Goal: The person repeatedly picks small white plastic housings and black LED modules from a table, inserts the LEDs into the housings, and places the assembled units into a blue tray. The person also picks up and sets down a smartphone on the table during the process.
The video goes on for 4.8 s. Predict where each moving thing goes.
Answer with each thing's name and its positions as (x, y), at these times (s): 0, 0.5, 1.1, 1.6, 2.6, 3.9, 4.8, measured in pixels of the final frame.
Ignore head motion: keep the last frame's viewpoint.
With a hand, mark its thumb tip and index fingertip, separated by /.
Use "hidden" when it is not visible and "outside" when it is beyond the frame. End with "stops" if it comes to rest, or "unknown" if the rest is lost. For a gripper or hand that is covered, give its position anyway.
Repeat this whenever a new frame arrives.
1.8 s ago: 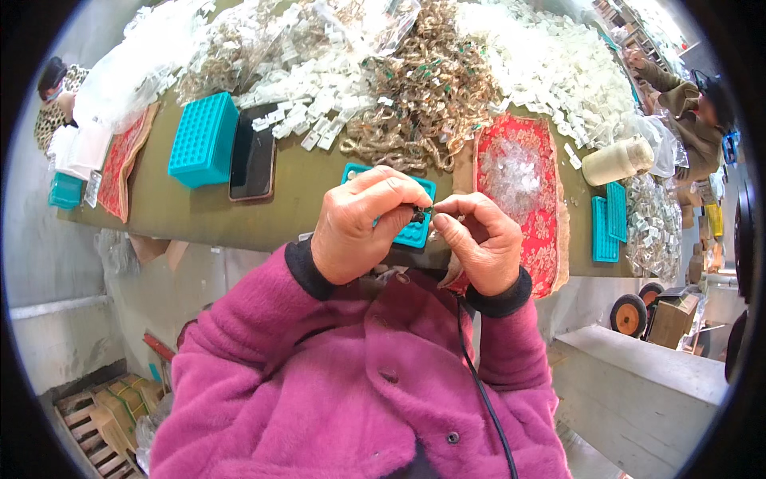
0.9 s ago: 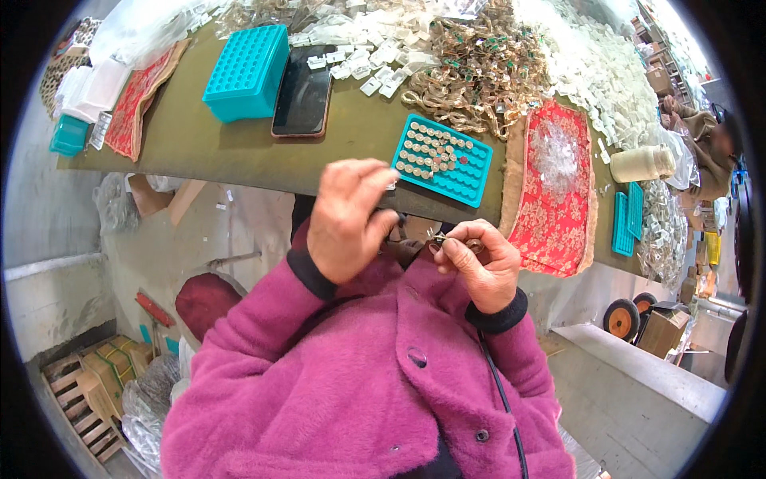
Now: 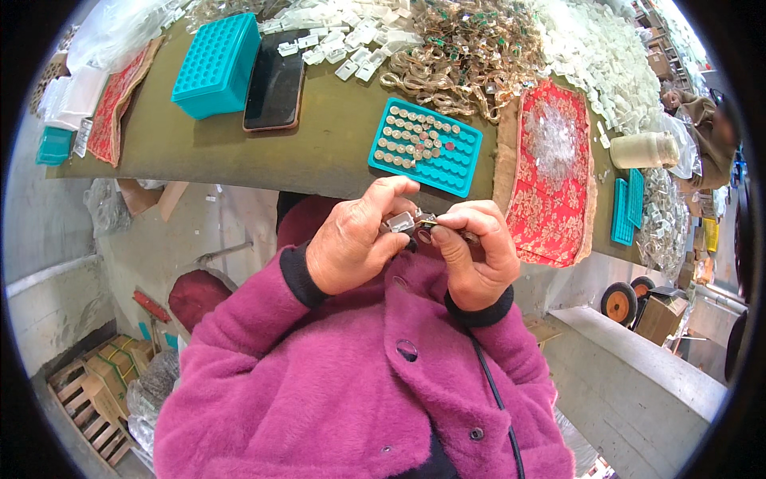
white plastic housing: (401, 222) (405, 213) (410, 211) (410, 213) (402, 209) (387, 193) (389, 180)
coiled LED wire with circuit board: (433, 225) (429, 223) (427, 225) (428, 226) (428, 227) (417, 221) (421, 214)
left hand: (396, 238)/(413, 191) (408, 227)/(422, 201) (410, 225)/(416, 203) (407, 227)/(414, 204) (405, 226)/(415, 198) (393, 208)/(406, 199) (397, 211)/(407, 193)
right hand: (431, 231)/(444, 219) (429, 228)/(441, 215) (430, 230)/(442, 219) (431, 227)/(442, 217) (430, 231)/(441, 220) (454, 182)/(464, 158) (447, 159)/(449, 147)

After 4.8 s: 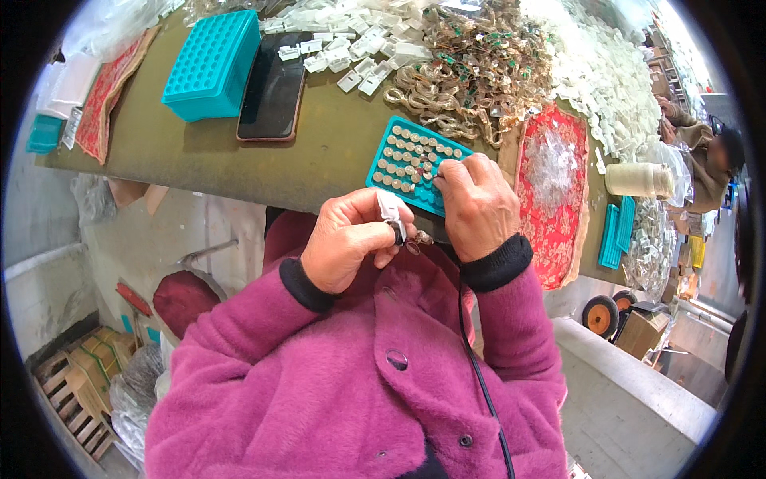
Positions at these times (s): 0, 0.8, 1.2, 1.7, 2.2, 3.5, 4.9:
white plastic housing: (390, 211) (414, 217) (413, 220) (382, 211) (395, 207) (420, 247) (424, 255)
coiled LED wire with circuit board: (416, 239) (420, 257) (418, 258) (396, 246) (407, 242) (422, 269) (455, 262)
left hand: (392, 234)/(404, 217) (415, 247)/(423, 215) (411, 251)/(423, 222) (375, 229)/(391, 217) (395, 234)/(404, 205) (414, 280)/(427, 250) (414, 263)/(430, 245)
right hand: (445, 182)/(449, 170) (428, 234)/(429, 225) (434, 243)/(440, 236) (424, 207)/(429, 193) (422, 227)/(423, 228) (428, 267)/(409, 268) (433, 256)/(428, 267)

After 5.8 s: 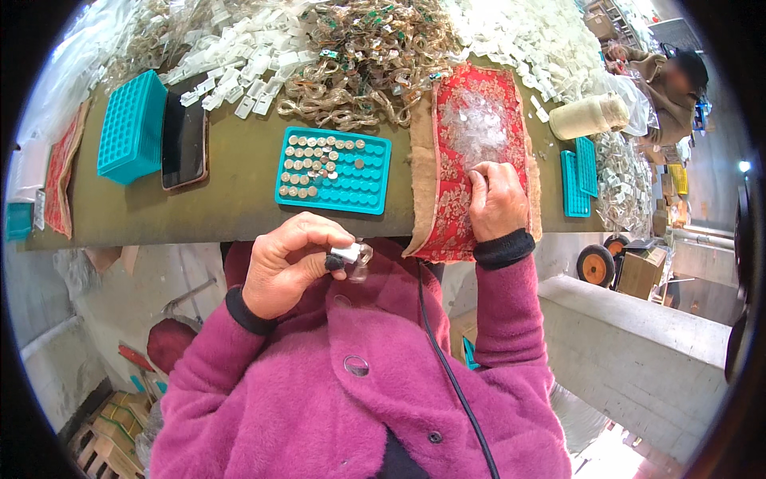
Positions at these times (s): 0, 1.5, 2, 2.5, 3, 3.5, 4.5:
white plastic housing: (347, 253) (335, 262) (333, 263) (335, 259) (348, 253) (314, 27) hidden
coiled LED wire with circuit board: (359, 263) (323, 286) (312, 291) (318, 286) (332, 280) (312, 73) hidden
left hand: (338, 260)/(346, 244) (318, 261)/(325, 244) (324, 264)/(332, 249) (322, 256)/(328, 247) (335, 251)/(340, 239) (289, 36)/(311, 13) (406, 130)/(408, 114)
right hand: (472, 173)/(477, 169) (357, 265)/(356, 233) (347, 259)/(338, 253) (354, 255)/(354, 250) (362, 248)/(363, 243) (483, 376)/(525, 312) (421, 134)/(427, 116)

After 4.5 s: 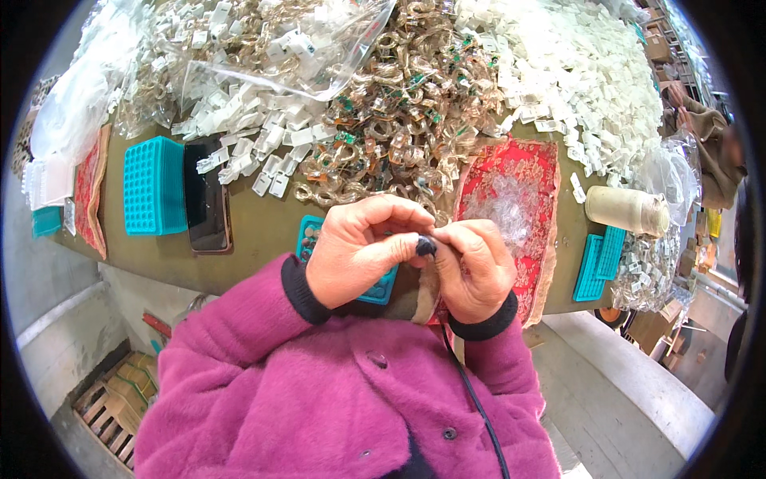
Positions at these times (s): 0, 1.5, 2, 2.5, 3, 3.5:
coiled LED wire with circuit board: (433, 235) (456, 289) (438, 298) (466, 275) (461, 272) (442, 296)
left hand: (418, 240)/(425, 218) (406, 288)/(432, 243) (414, 292)/(428, 268) (400, 312)/(417, 304) (406, 296)/(412, 293) (406, 285)/(423, 281)
right hand: (434, 240)/(442, 230) (440, 294)/(445, 272) (432, 302)/(430, 295) (463, 280)/(466, 272) (455, 281)/(460, 274) (437, 292)/(440, 283)

